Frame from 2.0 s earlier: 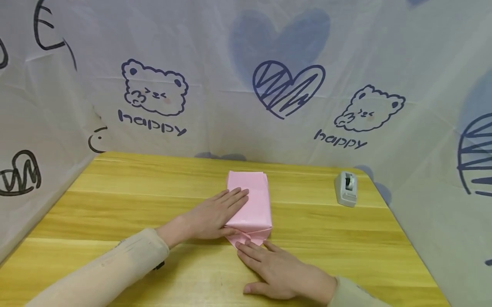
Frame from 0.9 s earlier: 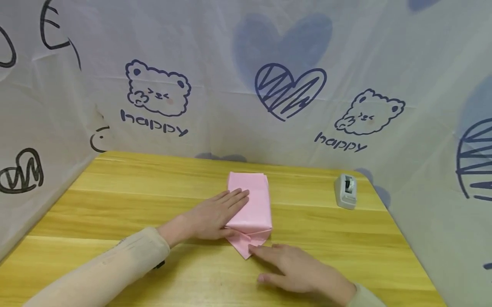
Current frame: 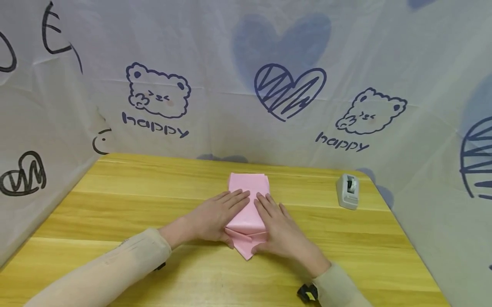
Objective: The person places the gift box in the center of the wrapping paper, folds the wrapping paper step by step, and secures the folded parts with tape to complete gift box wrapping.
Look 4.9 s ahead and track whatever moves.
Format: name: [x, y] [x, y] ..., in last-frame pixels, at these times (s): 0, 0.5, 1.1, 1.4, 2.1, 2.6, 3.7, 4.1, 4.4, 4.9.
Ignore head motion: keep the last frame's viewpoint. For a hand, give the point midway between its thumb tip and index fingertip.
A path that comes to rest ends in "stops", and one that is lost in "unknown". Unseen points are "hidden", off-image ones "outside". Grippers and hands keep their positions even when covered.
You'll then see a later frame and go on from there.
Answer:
right hand: [252, 220] [252, 223] [247, 215] [249, 227] [245, 230] [253, 226] [261, 213] [332, 185] [351, 188] [348, 193]

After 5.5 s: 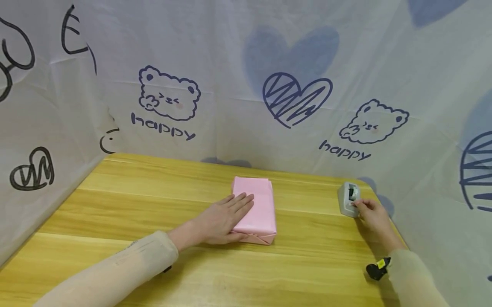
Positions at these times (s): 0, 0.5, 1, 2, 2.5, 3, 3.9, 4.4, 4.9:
piece of clear tape: hidden hidden [356, 209] [352, 216] [344, 219] [299, 221] [257, 228] [256, 225] [255, 230]
right hand: [348, 200] [345, 207] [349, 210] [346, 216] [336, 217] [295, 217] [259, 221] [258, 225] [254, 227]

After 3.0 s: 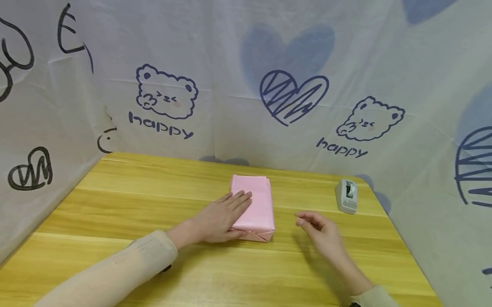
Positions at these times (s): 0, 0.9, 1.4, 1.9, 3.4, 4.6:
piece of clear tape: [297, 218] [256, 225] [255, 222] [254, 228] hidden hidden
right hand: [293, 214] [257, 218] [256, 222] [253, 225] [254, 224] [255, 217]

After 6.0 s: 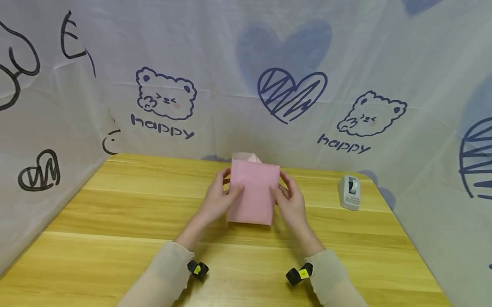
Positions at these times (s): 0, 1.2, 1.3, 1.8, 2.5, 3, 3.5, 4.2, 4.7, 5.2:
gift box in pink wrapping paper: [253, 192] [257, 201] stops
left hand: [236, 175] [242, 189] [242, 189] [243, 189] [243, 187] [244, 187] [244, 186] stops
right hand: [273, 177] [272, 182] [272, 183] [284, 178] [281, 176] [274, 178] [280, 175] [278, 175] [274, 184] [274, 183]

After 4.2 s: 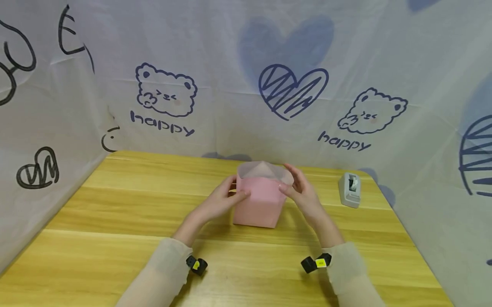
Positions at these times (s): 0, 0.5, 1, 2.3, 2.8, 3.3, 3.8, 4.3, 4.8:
left hand: [245, 183] [244, 182] [242, 181] [262, 204] stops
right hand: [279, 172] [275, 181] [275, 180] [274, 178] [269, 198] [266, 203] [282, 187] [281, 195] [280, 193]

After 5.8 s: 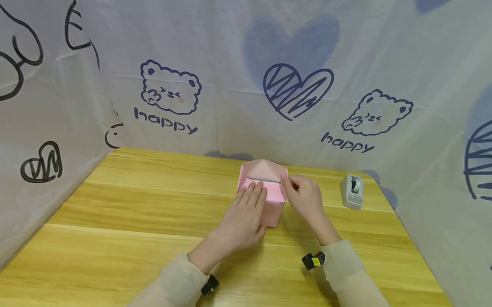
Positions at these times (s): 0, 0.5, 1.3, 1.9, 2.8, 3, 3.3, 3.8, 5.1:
right hand: [283, 183] [285, 177] [279, 187] [269, 200] stops

